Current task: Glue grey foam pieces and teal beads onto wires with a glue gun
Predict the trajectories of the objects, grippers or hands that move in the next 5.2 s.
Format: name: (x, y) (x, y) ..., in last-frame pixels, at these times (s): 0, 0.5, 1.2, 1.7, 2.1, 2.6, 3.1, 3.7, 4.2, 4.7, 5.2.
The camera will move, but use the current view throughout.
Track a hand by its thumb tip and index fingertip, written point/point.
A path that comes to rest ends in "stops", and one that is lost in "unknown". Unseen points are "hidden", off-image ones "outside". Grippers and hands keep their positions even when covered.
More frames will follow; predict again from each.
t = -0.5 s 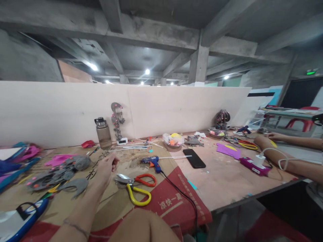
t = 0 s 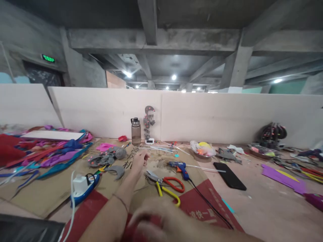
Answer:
scissors with red and yellow handles: (164, 183) (162, 183) (214, 189) (211, 182) (187, 164) (196, 162) (222, 193) (217, 186) (201, 188) (184, 189) (167, 191)
thin grey string: hidden hidden hidden hidden hidden (160, 187) (163, 186) (164, 184) (163, 183) (158, 181) (130, 174)
left hand: (149, 149)/(149, 157) (147, 152)/(147, 154) (152, 153)/(151, 153) (160, 156)/(160, 160) (182, 184)/(185, 168) (169, 162)/(167, 167) (170, 166)/(163, 171) (167, 162)/(166, 169) (167, 164)/(161, 169) (155, 152)/(154, 156) (126, 140)/(129, 142)
right hand: (146, 218)/(135, 215) (172, 195)/(168, 185) (226, 200)/(221, 188) (210, 187)/(208, 177) (190, 175)/(185, 164) (197, 174)/(195, 163) (233, 203)/(225, 190) (212, 182)/(208, 176) unknown

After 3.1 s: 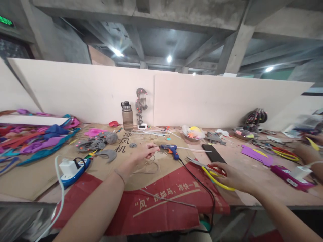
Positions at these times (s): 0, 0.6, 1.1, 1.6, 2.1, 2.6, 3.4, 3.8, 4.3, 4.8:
scissors with red and yellow handles: (206, 169) (202, 164) (188, 166) (173, 168) (157, 170) stops
thin grey string: (153, 166) (155, 164) (154, 163) (149, 162) (119, 157) (129, 158) (144, 161) (147, 161) (152, 151) (155, 154)
left hand: (160, 149)/(153, 153) (158, 145)/(157, 151) (157, 146)/(152, 152) (146, 136)/(145, 140) (113, 123)/(117, 126) (158, 145)/(159, 149) (157, 142)/(156, 147) (160, 145)/(161, 147) (155, 139)/(154, 144) (161, 145)/(157, 146)
right hand: (213, 176)/(208, 166) (198, 161)/(195, 155) unknown

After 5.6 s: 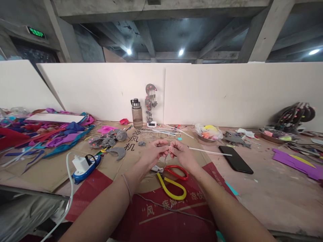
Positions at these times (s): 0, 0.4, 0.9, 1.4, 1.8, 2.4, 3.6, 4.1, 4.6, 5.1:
thin grey string: (166, 159) (166, 156) (165, 158) (166, 157) (165, 159) (164, 159) (165, 158) (169, 146) (156, 151) (161, 147)
left hand: (170, 147)/(169, 144) (168, 143)/(167, 144) (170, 147)/(166, 143) (167, 142)/(166, 145) (170, 144)/(169, 147) (170, 145)/(169, 148) (173, 147)/(168, 149) (164, 138)/(165, 147) (151, 129)/(160, 137) (156, 135)/(155, 146)
right hand: (169, 147)/(172, 151) (171, 143)/(170, 145) (167, 147)/(171, 150) (172, 142)/(170, 147) (168, 145)/(170, 147) (167, 145)/(170, 148) (169, 146)/(173, 146) (178, 139)/(176, 143) (161, 153)/(159, 153) (166, 147)/(163, 152)

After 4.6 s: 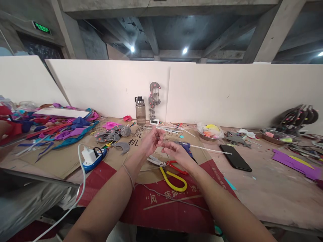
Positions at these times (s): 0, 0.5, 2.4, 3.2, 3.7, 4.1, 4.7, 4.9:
thin grey string: (160, 146) (164, 142) (160, 156) (160, 150) (163, 154) (162, 154) (167, 136) (167, 136)
small teal foam piece: (181, 136) (181, 136) hidden (156, 127) (162, 130) (163, 131) (160, 133) (163, 134)
left hand: (156, 125)/(164, 133) (160, 131)/(159, 141) (171, 142)/(170, 147) (158, 127)/(156, 133) (164, 132)/(162, 137) (165, 132)/(162, 139) (167, 135)/(164, 136) (168, 136)/(166, 137)
right hand: (164, 148)/(162, 148) (169, 142)/(166, 147) unknown

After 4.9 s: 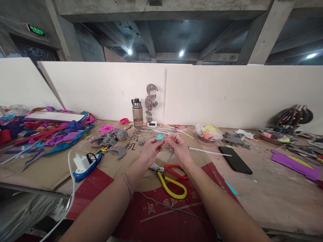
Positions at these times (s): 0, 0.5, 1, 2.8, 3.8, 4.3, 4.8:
blue glue gun: hidden hidden hidden (176, 129) (180, 132) (170, 136) (169, 137)
thin grey string: (165, 140) (168, 146) (167, 148) (154, 151) stops
small teal foam piece: (160, 137) (165, 140) (164, 140) (152, 135) stops
left hand: (165, 140)/(163, 141) (170, 144)/(168, 146) (167, 143)/(166, 144) (155, 135)/(153, 139) stops
right hand: (168, 138)/(169, 139) (169, 140)/(169, 142) (169, 141)/(169, 143) (172, 136)/(173, 136) (175, 137)/(176, 137) (168, 143)/(169, 140) (168, 144)/(168, 142)

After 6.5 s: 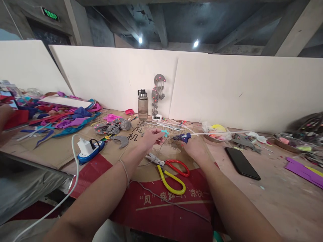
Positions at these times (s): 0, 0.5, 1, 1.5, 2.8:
thin grey string: (161, 147) (167, 150) stops
left hand: (167, 134)/(162, 135) (169, 135)/(165, 138) (170, 137)/(167, 139) stops
right hand: (182, 141)/(186, 145) (169, 138)/(171, 136) (174, 135)/(174, 137) stops

